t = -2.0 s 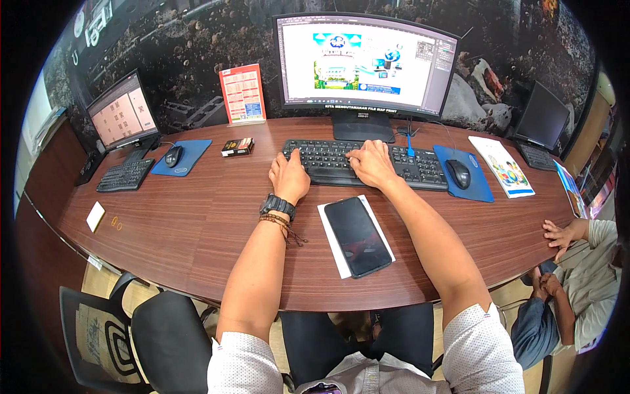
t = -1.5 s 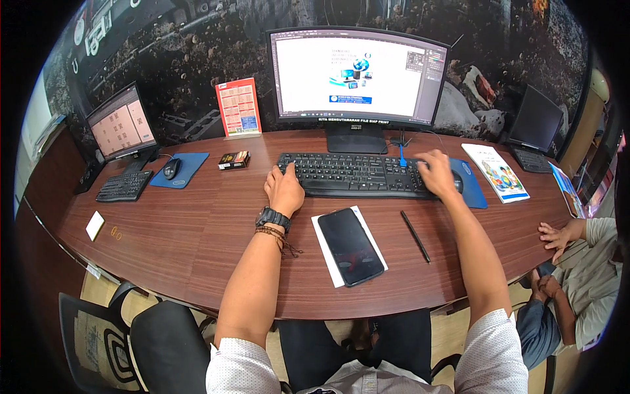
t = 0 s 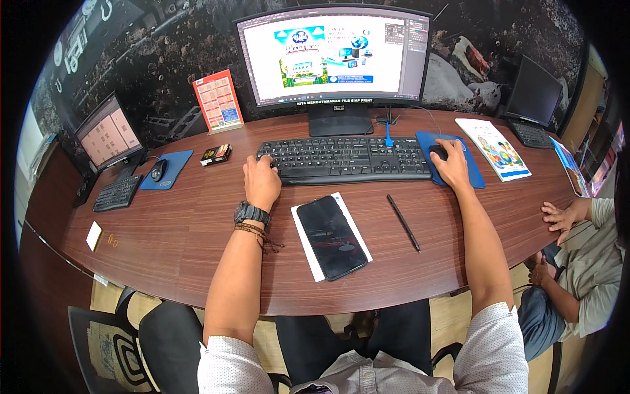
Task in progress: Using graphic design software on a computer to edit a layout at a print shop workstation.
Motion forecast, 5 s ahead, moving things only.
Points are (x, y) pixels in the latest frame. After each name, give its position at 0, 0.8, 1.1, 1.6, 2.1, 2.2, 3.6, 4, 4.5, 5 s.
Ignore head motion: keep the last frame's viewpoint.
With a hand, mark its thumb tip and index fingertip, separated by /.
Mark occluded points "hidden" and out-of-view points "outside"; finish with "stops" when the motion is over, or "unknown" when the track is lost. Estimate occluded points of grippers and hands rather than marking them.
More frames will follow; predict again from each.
left hand: (272, 169)/(270, 161) (274, 170)/(271, 158) (276, 170)/(273, 158) (276, 170)/(276, 159) (279, 167)/(282, 156) (276, 171)/(280, 153) (291, 151)/(272, 139) (294, 169)/(267, 150) (298, 175)/(268, 154) unknown
right hand: (434, 154)/(438, 141) (352, 161)/(347, 149) (328, 160)/(326, 154) (329, 158)/(326, 154) (329, 158)/(326, 153) (329, 157)/(327, 153) (429, 155)/(431, 143) stops

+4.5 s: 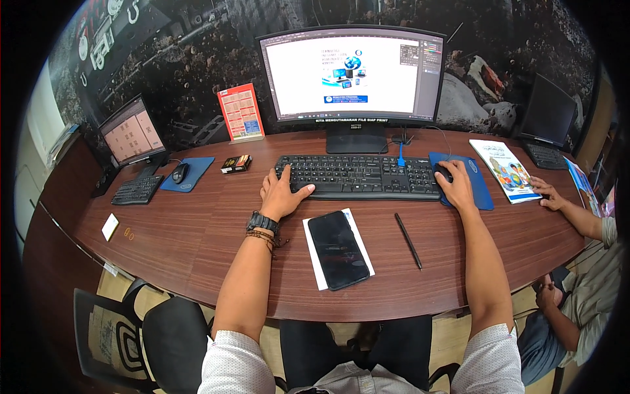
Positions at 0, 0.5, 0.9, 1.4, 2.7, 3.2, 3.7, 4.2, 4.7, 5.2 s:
right hand: (439, 174)/(442, 163) (442, 175)/(444, 165) (444, 177)/(446, 167) (418, 186)/(410, 186) (340, 173)/(341, 171) (352, 170)/(348, 167) (336, 174)/(339, 166) (428, 166)/(430, 158) (441, 174)/(445, 165) (442, 173)/(446, 164)

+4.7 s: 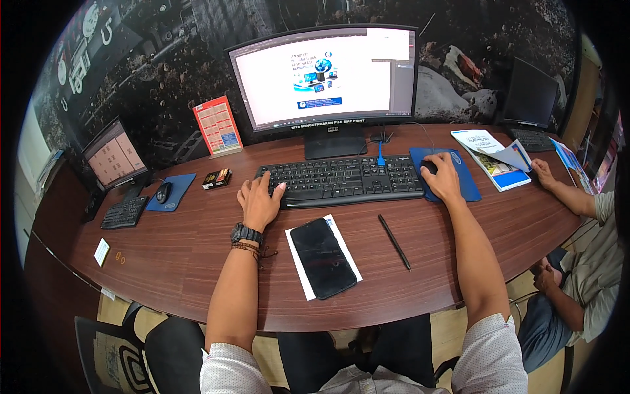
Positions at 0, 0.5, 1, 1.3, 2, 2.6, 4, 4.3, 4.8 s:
left hand: (283, 186)/(267, 174) (296, 195)/(270, 175) stops

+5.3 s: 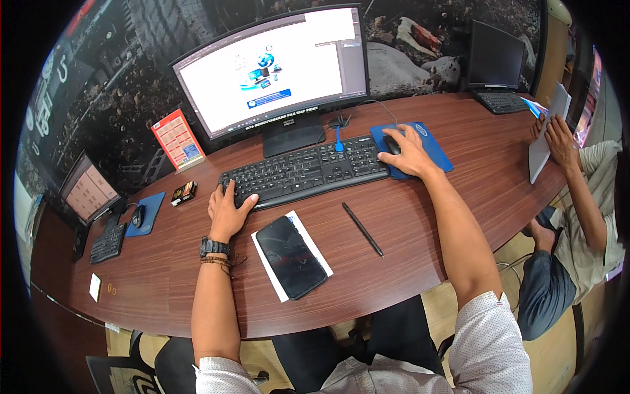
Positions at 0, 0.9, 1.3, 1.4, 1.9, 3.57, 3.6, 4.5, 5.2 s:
black wired computer mouse: (396, 147) (390, 149) (381, 147) (382, 150) (385, 148) (380, 149) (381, 149) (386, 149) (395, 148)
left hand: (256, 198)/(231, 183) (251, 198)/(229, 186) (262, 189)/(251, 171) (271, 187)/(273, 170) unknown
right hand: (384, 156)/(388, 132) (383, 148)/(384, 136) (376, 149)/(378, 136) stops

